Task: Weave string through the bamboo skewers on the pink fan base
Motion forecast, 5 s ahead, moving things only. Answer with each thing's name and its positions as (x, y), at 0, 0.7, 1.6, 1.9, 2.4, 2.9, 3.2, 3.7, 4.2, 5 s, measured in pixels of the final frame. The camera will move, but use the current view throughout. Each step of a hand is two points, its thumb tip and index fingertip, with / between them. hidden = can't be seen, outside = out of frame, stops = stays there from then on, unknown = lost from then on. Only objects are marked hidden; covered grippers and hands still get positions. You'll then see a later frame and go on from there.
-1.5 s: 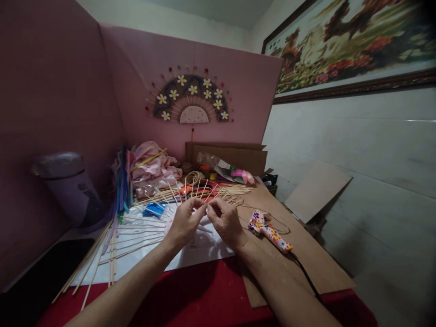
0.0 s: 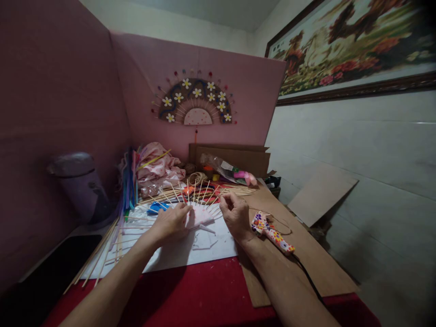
pink fan base with bamboo skewers: (196, 215) (186, 211) (179, 198) (179, 196) (181, 198) (183, 199) (183, 200) (184, 200) (180, 203) (179, 209)
jute twine string: (259, 212) (265, 216) (242, 210) (241, 211) (240, 211) (242, 212) (242, 212) (244, 219) (250, 236) (237, 229)
left hand: (190, 221)/(192, 211) (173, 220)/(187, 200) (169, 213)/(176, 193) (168, 212)/(174, 192) (168, 213)/(175, 194) (170, 213)/(177, 196) unknown
right hand: (222, 198)/(221, 204) (224, 197)/(223, 200) (262, 180)/(258, 182) (261, 181)/(257, 180) (257, 179)/(256, 178) (260, 180)/(261, 179) (260, 181)/(260, 180) (259, 180)/(256, 178) (237, 193)/(236, 198) (237, 202)/(234, 205)

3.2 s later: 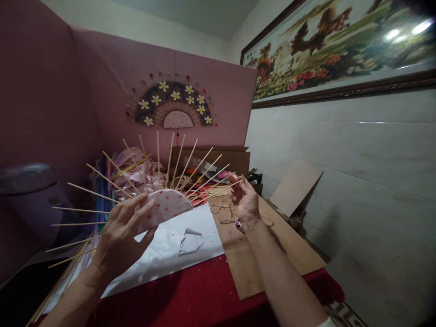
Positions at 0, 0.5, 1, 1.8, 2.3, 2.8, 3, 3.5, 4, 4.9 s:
pink fan base with bamboo skewers: (165, 206) (167, 206) (162, 210) (161, 216) (160, 216) (161, 206) (159, 203) stops
jute twine string: (225, 212) (227, 218) (232, 233) (219, 228) (220, 239) (224, 233) (229, 229) (226, 219) stops
right hand: (240, 180)/(240, 179) (238, 179)/(236, 178) (218, 193)/(218, 198) (218, 202)/(216, 206) (216, 205)/(213, 206) (227, 183)/(225, 187) (238, 178)/(235, 181) stops

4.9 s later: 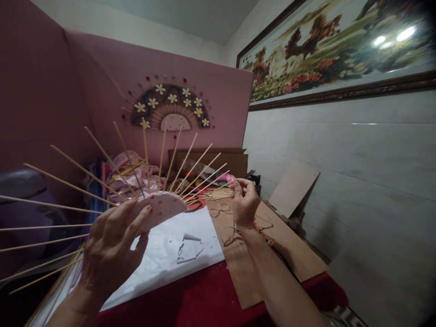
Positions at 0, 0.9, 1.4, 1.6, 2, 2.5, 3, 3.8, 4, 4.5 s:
pink fan base with bamboo skewers: (157, 209) (157, 210) (158, 210) (159, 209) (160, 211) (159, 210) (162, 210) (164, 209) (163, 209) (166, 213)
jute twine string: (226, 225) (226, 226) (227, 226) (228, 226) (228, 227) (227, 227) (225, 234) (233, 212) (233, 212) (256, 218)
left hand: (145, 228)/(153, 206) (144, 228)/(153, 207) (146, 229)/(153, 208) (145, 229)/(154, 208) (146, 230)/(155, 210) (146, 229)/(155, 209) (150, 231)/(158, 210) (155, 229)/(156, 210) stops
right hand: (237, 182)/(235, 181) (238, 181)/(236, 182) (237, 182)/(237, 183) (238, 182)/(236, 182) (237, 183)/(238, 183) (234, 184)/(235, 180) (220, 191)/(223, 187) (201, 210)/(195, 203) (202, 211)/(195, 205) (200, 209)/(197, 209)

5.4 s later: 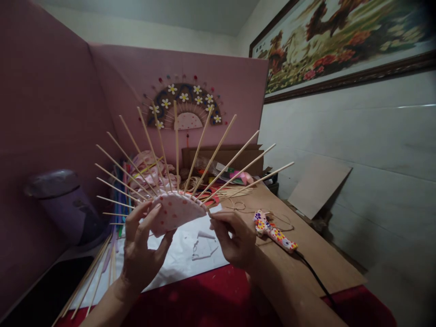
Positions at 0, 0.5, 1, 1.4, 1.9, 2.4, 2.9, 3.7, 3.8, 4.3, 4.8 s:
pink fan base with bamboo skewers: (176, 212) (180, 205) (161, 169) (169, 182) (191, 185) (198, 202) (198, 206) (201, 205) stops
jute twine string: (246, 213) (246, 210) (237, 220) (176, 265) (168, 260) (172, 260) (175, 264) (176, 265) (177, 265) (178, 267) (181, 270)
left hand: (171, 227)/(163, 205) (173, 221)/(164, 199) (179, 183)/(152, 153) (183, 196)/(176, 181) (156, 214)/(158, 190) (165, 216)/(170, 215) (168, 223)/(171, 224) (172, 226)/(176, 225) (172, 225)/(177, 227) (173, 225)/(175, 220) (172, 227)/(177, 230)
right hand: (214, 226)/(208, 221) (211, 216)/(209, 218) (185, 199)/(187, 210) (205, 186)/(186, 192) (209, 187)/(210, 184) (208, 200)/(203, 198) (204, 210)/(201, 205) (208, 207)/(203, 204) (208, 207)/(203, 203) (210, 202)/(203, 201) (209, 202)/(204, 201)

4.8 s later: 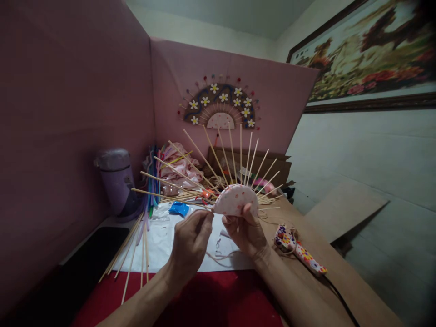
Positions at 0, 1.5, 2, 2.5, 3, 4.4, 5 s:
jute twine string: (217, 260) (221, 278) (224, 277) (227, 277) stops
left hand: (213, 218)/(215, 223) (218, 224)/(219, 221) (221, 235)/(231, 227) (222, 224)/(223, 235) (229, 225)/(228, 231) (229, 231)/(232, 218) (225, 222)/(227, 220)
right hand: (248, 203)/(239, 200) (248, 202)/(238, 198) (239, 205)/(233, 199) (241, 201)/(235, 205) (236, 203)/(232, 210) (236, 202)/(236, 211) (236, 204)/(234, 206)

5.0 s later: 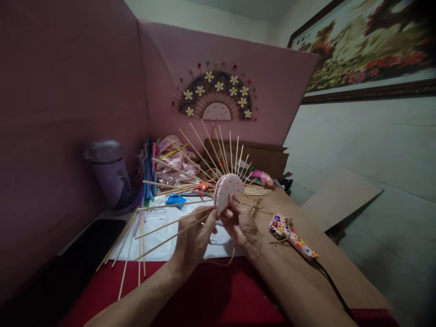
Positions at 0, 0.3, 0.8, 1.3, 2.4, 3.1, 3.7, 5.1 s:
jute twine string: (222, 264) (221, 265) (221, 265) (220, 265) (220, 264) (220, 264) (220, 265) (216, 274)
left hand: (218, 211)/(221, 209) (215, 209)/(217, 210) (213, 211)/(218, 214) (213, 212)/(218, 214) (215, 214)/(218, 216) (213, 213)/(214, 214) (217, 216)/(217, 208) (212, 204)/(212, 213)
right hand: (230, 194)/(228, 197) (228, 196)/(225, 198) (228, 197)/(225, 202) (228, 198)/(223, 200) (227, 197)/(222, 204) (227, 197)/(221, 205) (229, 196)/(226, 207) (229, 196)/(230, 196)

